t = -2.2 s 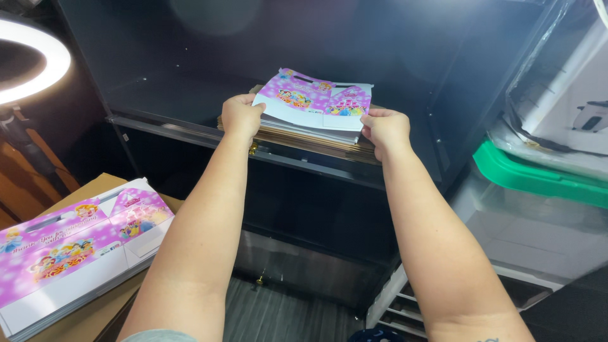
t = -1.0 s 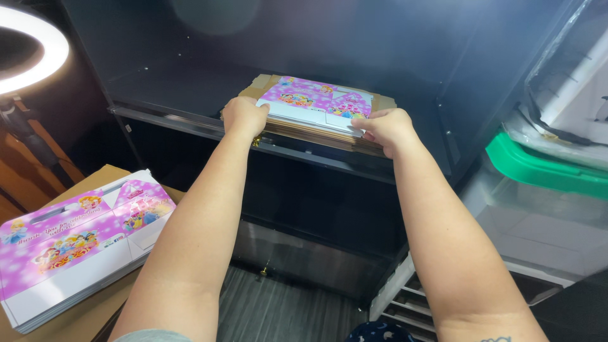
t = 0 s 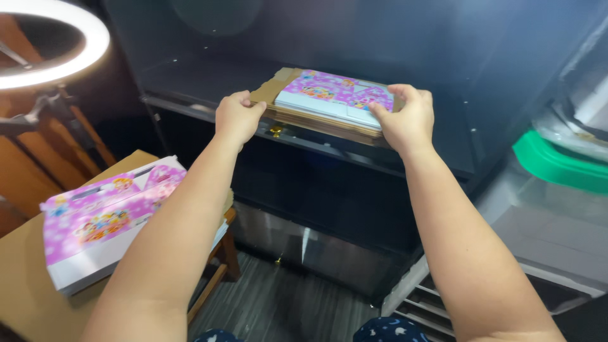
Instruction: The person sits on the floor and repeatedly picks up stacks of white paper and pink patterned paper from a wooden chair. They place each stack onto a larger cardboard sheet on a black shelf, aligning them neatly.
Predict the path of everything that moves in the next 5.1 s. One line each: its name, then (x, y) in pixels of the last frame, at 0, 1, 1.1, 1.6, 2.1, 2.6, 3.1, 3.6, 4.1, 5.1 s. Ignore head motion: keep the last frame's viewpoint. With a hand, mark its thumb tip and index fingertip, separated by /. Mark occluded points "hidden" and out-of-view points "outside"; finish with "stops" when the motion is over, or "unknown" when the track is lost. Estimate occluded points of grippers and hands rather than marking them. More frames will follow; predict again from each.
flat pink princess gift box: (116, 217) (116, 217) (116, 217) (117, 214) (121, 212) (126, 210) (126, 203) (130, 185) (210, 100) (341, 87)
left hand: (263, 104)/(248, 97) (82, 252)/(41, 245) (86, 252)/(47, 243) (82, 253)/(51, 248) (89, 253)/(53, 249) (90, 254)/(53, 250) (81, 254)/(51, 248) (74, 238)/(48, 228) (140, 148)/(121, 123) (289, 86)/(286, 80)
right hand: (371, 105)/(390, 89) (137, 233)/(139, 214) (134, 240)/(138, 218) (128, 244)/(140, 220) (161, 212)/(165, 209) (185, 199)/(196, 184) (196, 197)/(196, 185) (202, 186)/(205, 178) (283, 113)/(286, 108) (390, 100)/(400, 97)

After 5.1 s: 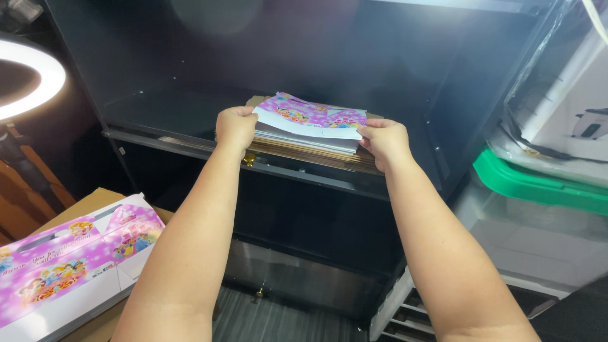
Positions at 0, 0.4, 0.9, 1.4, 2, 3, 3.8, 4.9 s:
flat pink princess gift box: (309, 116) (310, 122) (308, 122) (308, 122) (300, 127) stops
flat pink princess gift box: (74, 266) (74, 266) (74, 266) (74, 266) (74, 266) (74, 266) (59, 276) (78, 261)
left hand: (257, 118)/(253, 112) (254, 125)/(249, 122) (255, 129)/(250, 128) (257, 130)/(250, 128) (156, 206)/(150, 198) (27, 317)/outside (24, 317)/outside (14, 298)/outside
right hand: (356, 127)/(365, 123) (358, 137)/(360, 132) (356, 139)/(356, 137) (359, 139)/(358, 136) (270, 154)/(269, 146) (104, 280)/(114, 264) (103, 284)/(116, 266) (173, 226)/(179, 214)

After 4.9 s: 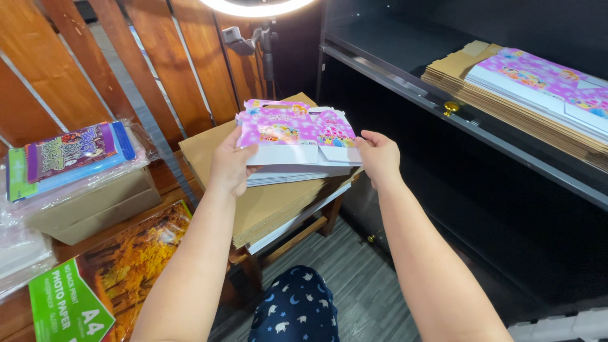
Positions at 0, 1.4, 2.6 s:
flat pink princess gift box: (298, 136) (577, 43) (563, 82)
left hand: (256, 144)/(239, 127) (499, 46)/(470, 23) (504, 77)/(490, 62)
right hand: (358, 141)/(364, 133) outside outside

